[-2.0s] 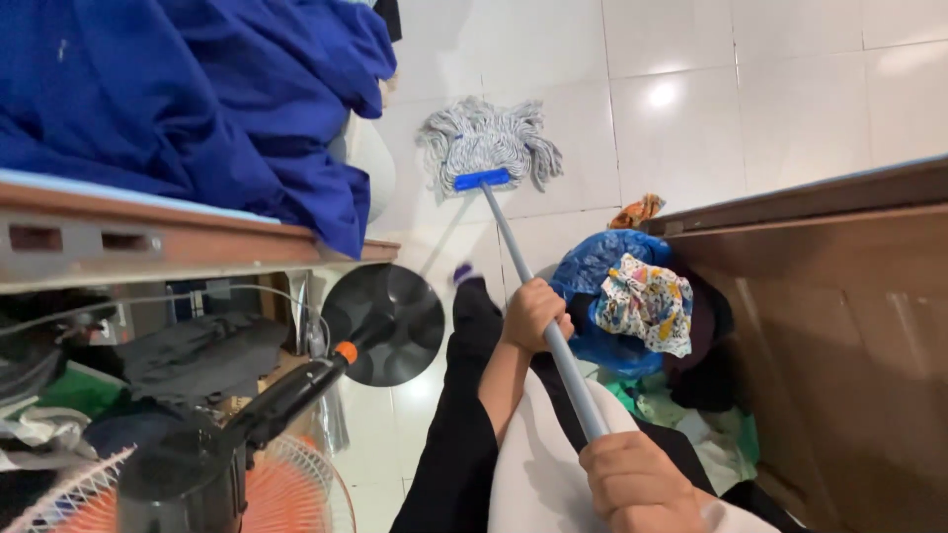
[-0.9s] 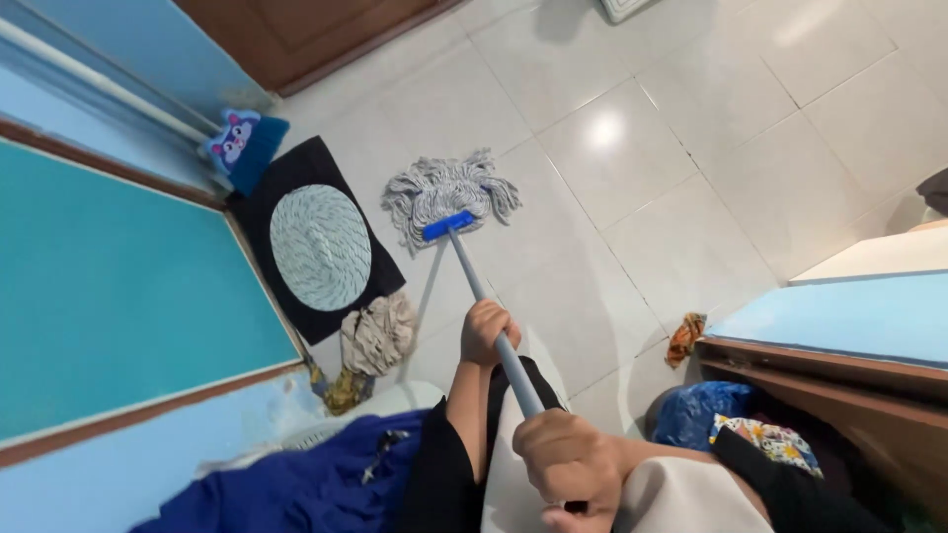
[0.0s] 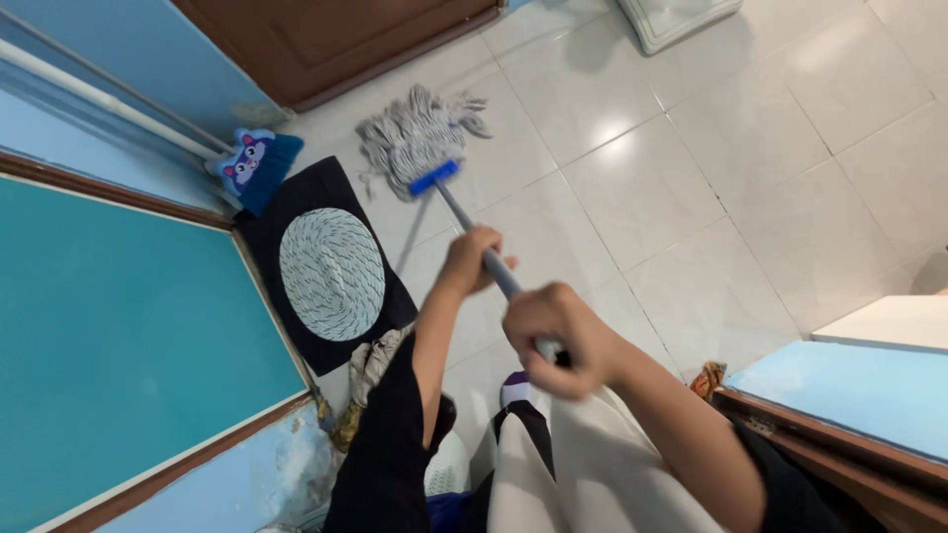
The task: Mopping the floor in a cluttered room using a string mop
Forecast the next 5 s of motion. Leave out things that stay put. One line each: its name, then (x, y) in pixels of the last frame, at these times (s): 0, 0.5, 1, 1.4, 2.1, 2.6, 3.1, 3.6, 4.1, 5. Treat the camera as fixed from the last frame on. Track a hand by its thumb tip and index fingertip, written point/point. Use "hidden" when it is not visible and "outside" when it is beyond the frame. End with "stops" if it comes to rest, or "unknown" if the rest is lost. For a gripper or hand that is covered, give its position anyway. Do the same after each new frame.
string mop with grey handle and blue clamp: (438, 184) (440, 182) (443, 172) (478, 252) (444, 159) (508, 234) (547, 208) (559, 161) (579, 235) (578, 86)
left hand: (515, 261)/(493, 257) (522, 275)/(511, 287) (517, 278)/(511, 282) (549, 382)/(534, 384) (505, 287)/(496, 287) (572, 343)/(557, 347) (609, 318)/(592, 321) (608, 262)/(591, 268) (635, 333)/(615, 336) (596, 231)/(583, 233)
right hand: (517, 356)/(540, 366) (557, 415)/(570, 422) (551, 397)/(564, 416) outside (517, 415)/(533, 420) (635, 522)/(646, 524) (739, 435)/(751, 457) (769, 343)/(758, 361) (726, 428)/(723, 447) (705, 300)/(723, 315)

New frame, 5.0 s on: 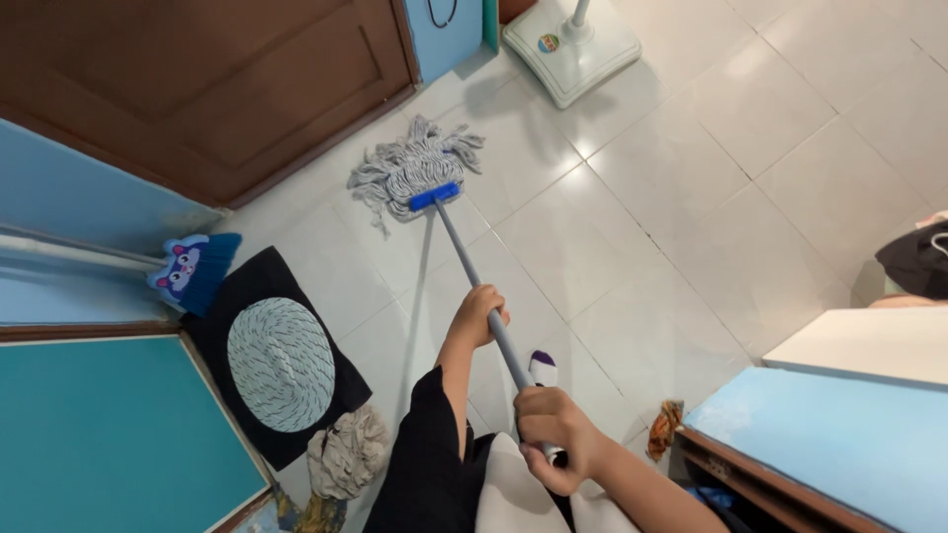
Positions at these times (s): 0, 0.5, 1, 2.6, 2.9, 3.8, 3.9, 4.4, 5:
string mop with grey handle and blue clamp: (437, 203) (512, 248) (517, 165) outside outside (724, 3) outside outside (789, 57)
left hand: (505, 311)/(493, 316) (567, 337)/(553, 346) (585, 257)/(566, 270) (677, 48)/(675, 48) (647, 77)/(645, 73) (779, 63)/(772, 74) (775, 69)/(771, 77) (738, 74)/(736, 82) (793, 93)/(794, 103)
right hand: (525, 442)/(550, 451) (597, 457)/(648, 465) (645, 334)/(672, 341) outside outside outside outside outside outside

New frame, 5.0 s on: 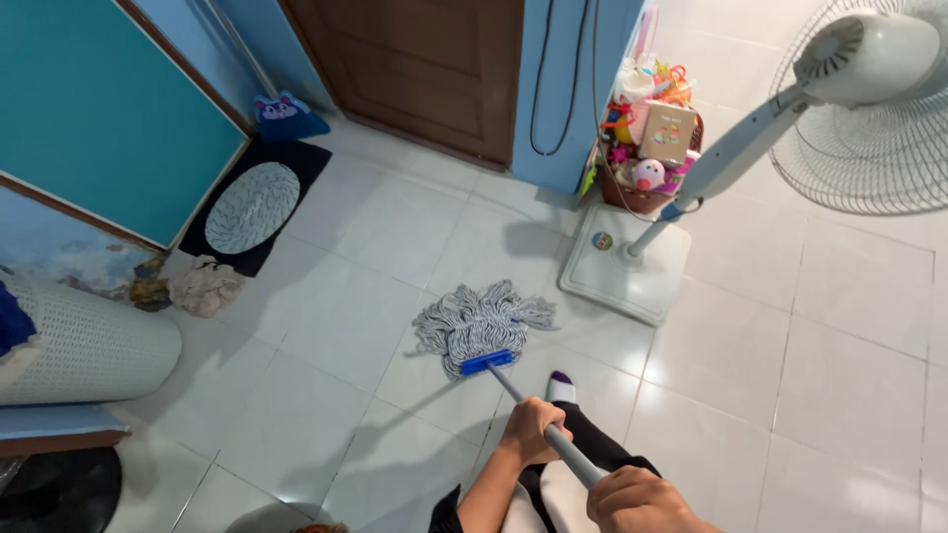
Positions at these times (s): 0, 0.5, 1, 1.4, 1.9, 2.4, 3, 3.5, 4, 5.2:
string mop with grey handle and blue clamp: (490, 367) (458, 270) (441, 203) (449, 209) (494, 263) (482, 223) (455, 202) (441, 207) (368, 162) (357, 198)
left hand: (560, 432)/(546, 435) (517, 372)/(510, 372) (499, 307)/(494, 291) (519, 308)/(507, 304) (582, 346)/(561, 361) (577, 309)/(572, 315) (557, 286)/(550, 296) (553, 294)/(546, 301) (465, 248)/(455, 254) (470, 259)/(469, 266)
right hand: (605, 521)/(628, 531) (545, 451)/(564, 461) (502, 346)/(503, 348) (514, 346)/(535, 348) (609, 398)/(630, 400) (630, 332)/(642, 331) (607, 308)/(620, 306) (604, 298)/(617, 292) (463, 260)/(477, 261) (436, 220)/(458, 227)

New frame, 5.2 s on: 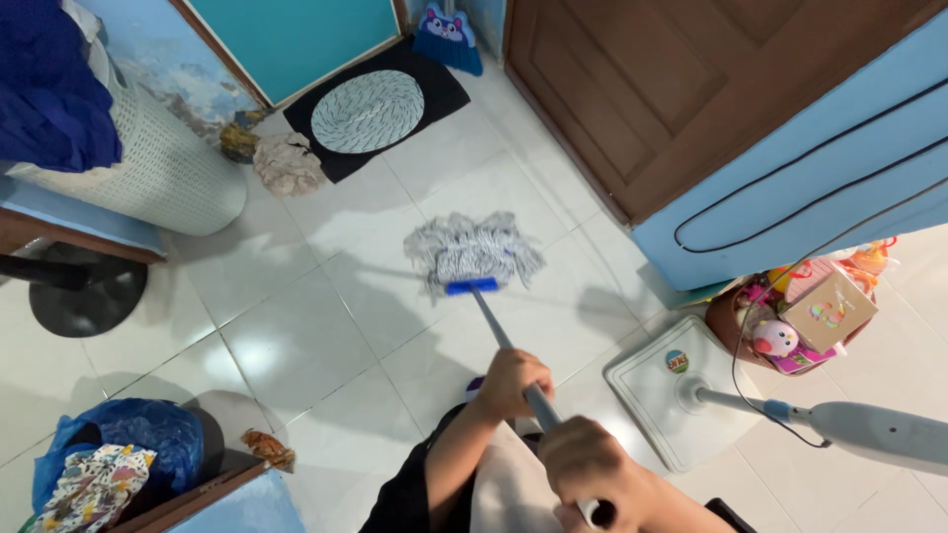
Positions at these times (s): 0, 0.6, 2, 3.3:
string mop with grey handle and blue clamp: (476, 290) (471, 259) (462, 316) (368, 286)
left hand: (548, 395)/(543, 401) (527, 347)/(509, 354) (541, 416)/(530, 422) (499, 391)/(489, 397)
right hand: (562, 505)/(577, 500) (535, 457)/(546, 463) outside (479, 487)/(517, 484)

